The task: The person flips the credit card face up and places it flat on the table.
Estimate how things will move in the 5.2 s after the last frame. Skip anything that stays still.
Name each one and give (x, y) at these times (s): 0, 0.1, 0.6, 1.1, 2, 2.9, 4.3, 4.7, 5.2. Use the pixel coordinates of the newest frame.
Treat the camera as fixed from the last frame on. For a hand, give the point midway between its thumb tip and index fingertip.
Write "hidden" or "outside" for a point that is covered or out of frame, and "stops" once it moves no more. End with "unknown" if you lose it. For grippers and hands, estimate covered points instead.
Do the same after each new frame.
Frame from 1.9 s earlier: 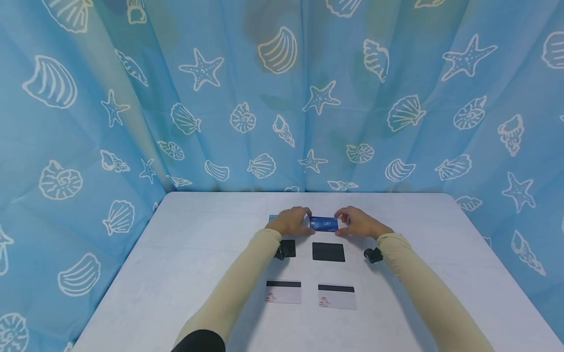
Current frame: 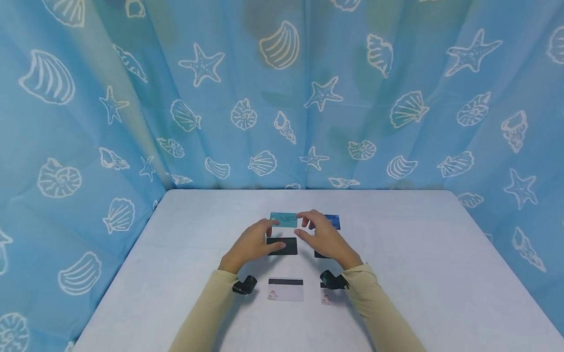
left hand: (286, 232) (286, 232) (279, 238) (277, 243) (277, 244) stops
right hand: (299, 222) (298, 223) (294, 230) (296, 241) stops

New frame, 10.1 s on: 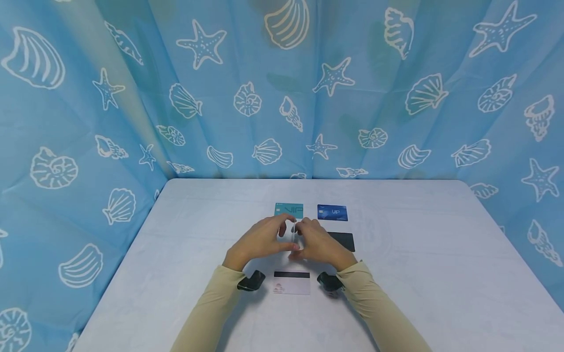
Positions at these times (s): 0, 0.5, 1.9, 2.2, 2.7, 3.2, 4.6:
left hand: (301, 232) (299, 230) (286, 225) (284, 227) (283, 228) (282, 230) (282, 237)

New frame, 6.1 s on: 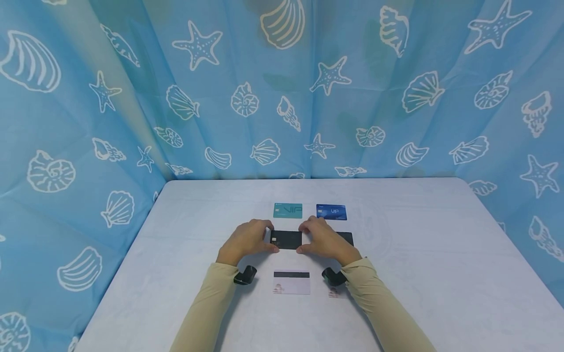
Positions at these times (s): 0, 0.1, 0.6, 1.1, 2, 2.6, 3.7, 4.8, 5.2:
left hand: (281, 238) (281, 238) (280, 238) (281, 237) (295, 217) (317, 223) (326, 237) stops
right hand: (302, 239) (301, 239) (302, 239) (303, 234) (323, 209) (336, 216) (345, 239) stops

